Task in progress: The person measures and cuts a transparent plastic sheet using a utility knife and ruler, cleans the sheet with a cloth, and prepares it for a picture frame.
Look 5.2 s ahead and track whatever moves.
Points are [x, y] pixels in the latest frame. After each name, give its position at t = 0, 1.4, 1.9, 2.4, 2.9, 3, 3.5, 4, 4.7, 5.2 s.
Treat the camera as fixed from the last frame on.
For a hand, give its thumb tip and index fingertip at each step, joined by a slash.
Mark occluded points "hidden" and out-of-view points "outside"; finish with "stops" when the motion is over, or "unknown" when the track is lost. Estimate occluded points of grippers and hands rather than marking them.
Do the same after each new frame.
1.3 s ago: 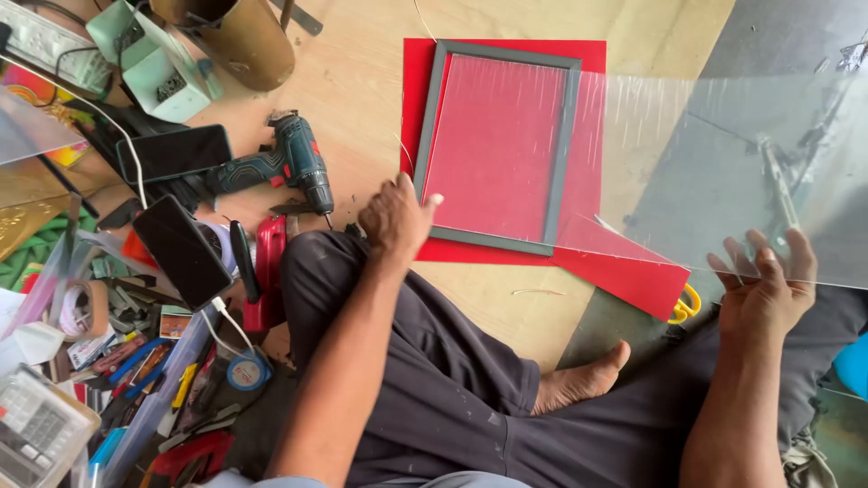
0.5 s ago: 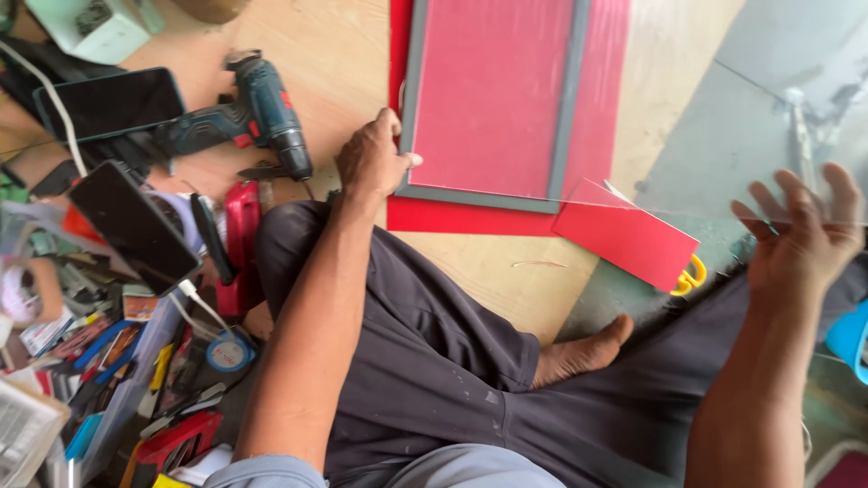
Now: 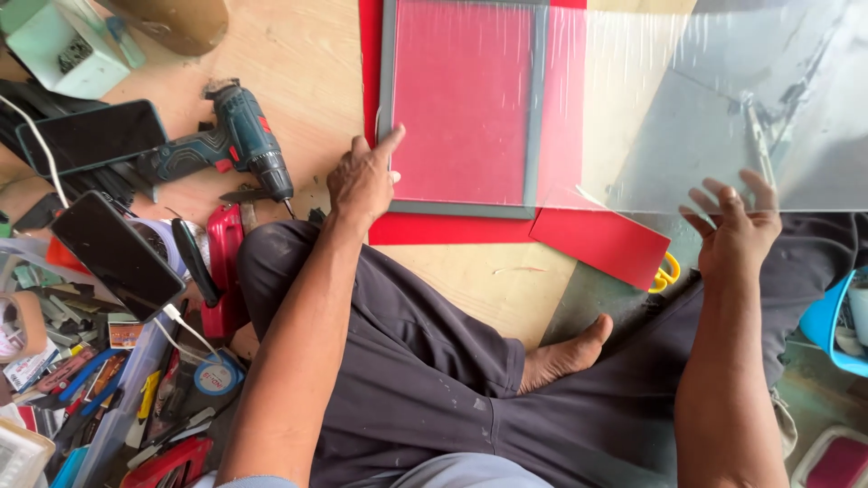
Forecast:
transparent plastic sheet: [644, 111] [638, 128] [641, 126] [633, 126] [636, 114] [638, 112] [604, 115] stops
brown mug with handle: [176, 19] [176, 19] [176, 19] [176, 19] [176, 19] [176, 19] [176, 19] [137, 10] [184, 89] [183, 85]
left hand: [387, 176]/[397, 127] [417, 173]/[392, 122] [417, 178]/[390, 128] [414, 177]/[389, 128] [452, 193]/[445, 135] [453, 194]/[444, 132] [461, 184]/[445, 111] [447, 165]/[430, 150] [453, 176]/[424, 130] [455, 168]/[422, 127]
right hand: [726, 187]/[743, 170] [497, 234]/[494, 192] [696, 206]/[689, 209] [687, 207]/[717, 196] [677, 194]/[699, 192] [683, 195]/[690, 203] [527, 140]/[520, 126] [203, 85]/[178, 45] [272, 112]/[253, 107] [269, 111]/[256, 109]

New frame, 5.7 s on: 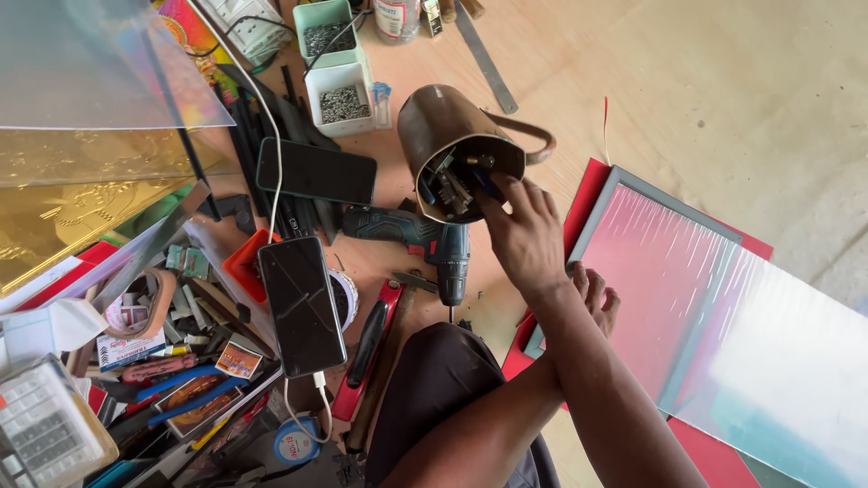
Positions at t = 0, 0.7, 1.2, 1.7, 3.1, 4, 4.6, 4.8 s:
brown mug with handle: [457, 152] [458, 86] [481, 106] stops
blue ballpoint pen: [488, 186] hidden hidden hidden [696, 460] [740, 450] stops
blue pen cap: hidden hidden hidden hidden [638, 410] [631, 361] stops
left hand: [607, 332]/[601, 284] [572, 325]/[586, 290] [587, 324]/[598, 293] [615, 333]/[622, 302] [631, 416]/[638, 400] [637, 364]/[618, 352] stops
right hand: [493, 208]/[481, 190] [521, 103]/[527, 90] unknown

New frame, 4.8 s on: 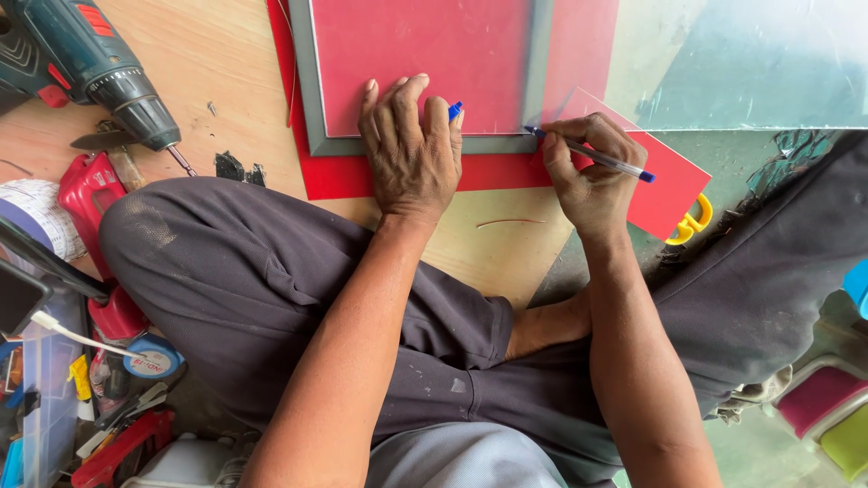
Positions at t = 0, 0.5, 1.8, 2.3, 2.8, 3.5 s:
blue ballpoint pen: [591, 153] [637, 44] outside [666, 10] [626, 233] [616, 212]
blue pen cap: [454, 111] [455, 101] [456, 99] [452, 102] [511, 246] [560, 288]
left hand: [461, 109]/[434, 112] [460, 103]/[437, 100] [461, 103]/[437, 109] [457, 103]/[435, 100] [518, 237]/[519, 214] [557, 271]/[550, 255]
right hand: [555, 135]/[550, 133] [600, 8]/[589, 3] outside outside [617, 249]/[588, 240] [592, 254]/[558, 243]

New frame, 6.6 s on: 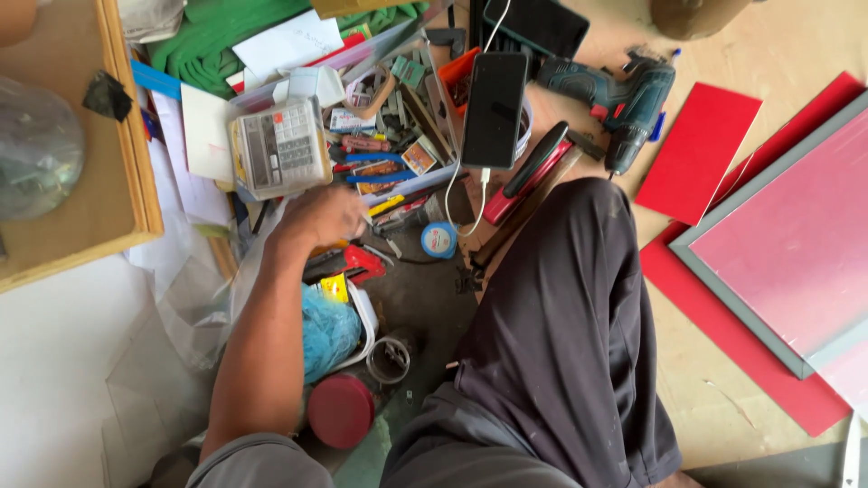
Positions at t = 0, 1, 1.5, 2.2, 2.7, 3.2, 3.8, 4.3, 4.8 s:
transparent plastic sheet: [807, 251] [807, 251] outside outside outside outside outside outside outside
steel ruler: hidden hidden hidden outside outside outside outside [855, 362] outside
white utility knife: [850, 454] [850, 454] [850, 454] [850, 454] [850, 454] [850, 454] [850, 454] outside outside
right hand: [789, 475]/[801, 455] outside outside outside outside outside outside outside outside

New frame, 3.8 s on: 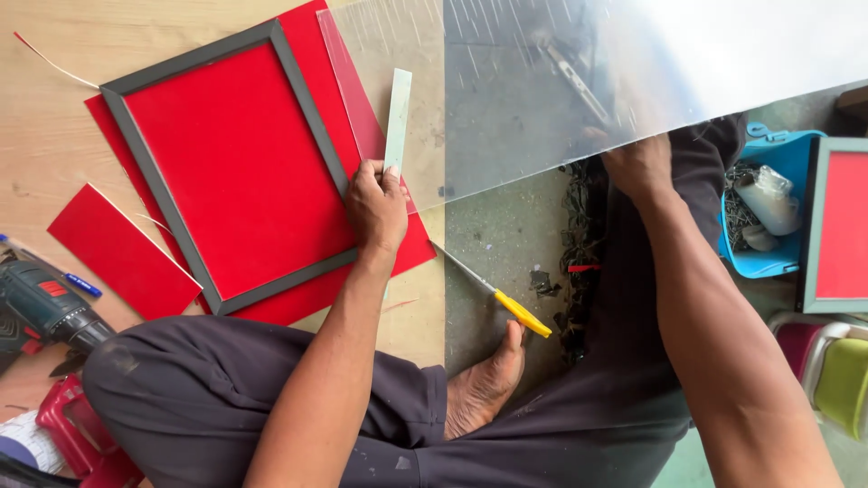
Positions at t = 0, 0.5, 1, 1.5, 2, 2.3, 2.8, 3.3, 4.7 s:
transparent plastic sheet: [624, 61] [654, 60] [717, 74] [692, 90] [667, 19] outside outside outside [612, 36]
steel ruler: [392, 176] [394, 194] [419, 185] [564, 261] [521, 267] [468, 207] [473, 207] [570, 205] [820, 66]
white utility knife: [578, 84] [621, 181] [716, 380] [668, 398] [620, 360] [512, 251] [479, 206] [591, 240] [785, 145]
left hand: [392, 165]/[390, 174] [394, 171]/[397, 178] [423, 200]/[429, 200] [486, 245]/[481, 215] [423, 137]/[435, 122] [462, 9]/outside outside [426, 129]/[443, 114] [392, 205]/[356, 140]
right hand: [589, 125]/[615, 99] [601, 198]/[614, 194] [617, 325]/[623, 323] [575, 333]/[569, 334] [574, 336]/[577, 334] [502, 258]/[511, 240] [496, 220]/[494, 210] [568, 236]/[569, 255] [818, 81]/[813, 92]

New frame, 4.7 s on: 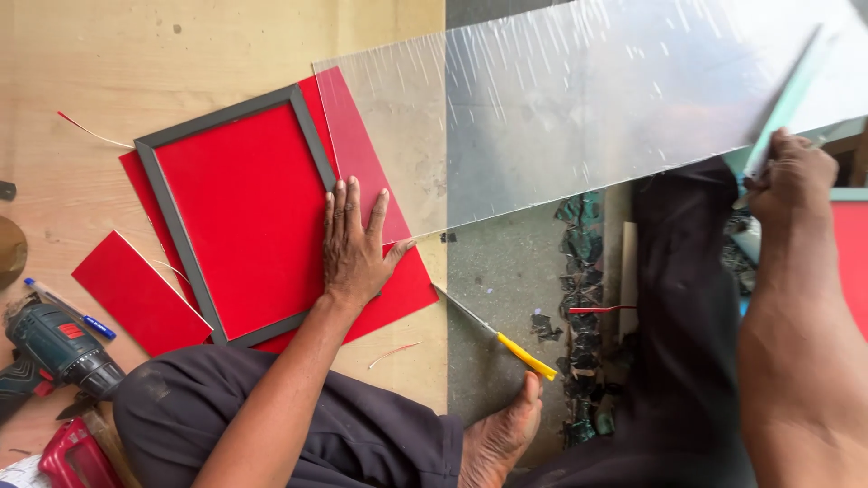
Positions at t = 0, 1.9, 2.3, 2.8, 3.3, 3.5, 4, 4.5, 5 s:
transparent plastic sheet: [597, 98] [579, 183] stops
steel ruler: [781, 115] [791, 302] [594, 226] [479, 200] [483, 210] [481, 212] [474, 203] stops
white utility knife: [753, 184] hidden [650, 270] [512, 256] [520, 292] [514, 293] [487, 304] [502, 297] [523, 291]
yellow-handled scissors: [499, 336] [499, 336] [489, 368] [444, 365] stops
left hand: [412, 242]/[381, 187] [457, 327]/[467, 289] [478, 374]/[462, 367] [472, 235]/[462, 179] [480, 233]/[472, 155] [480, 235]/[470, 154] [473, 236]/[475, 159] [474, 229]/[463, 152] [477, 227]/[465, 152]
right hand: [781, 128]/[778, 137] [833, 275]/[796, 279] [609, 263]/[604, 270] [483, 252]/[502, 260] [489, 307]/[518, 299] [490, 306]/[513, 296] [492, 313]/[491, 267] [484, 300]/[499, 273] [493, 287]/[509, 289]

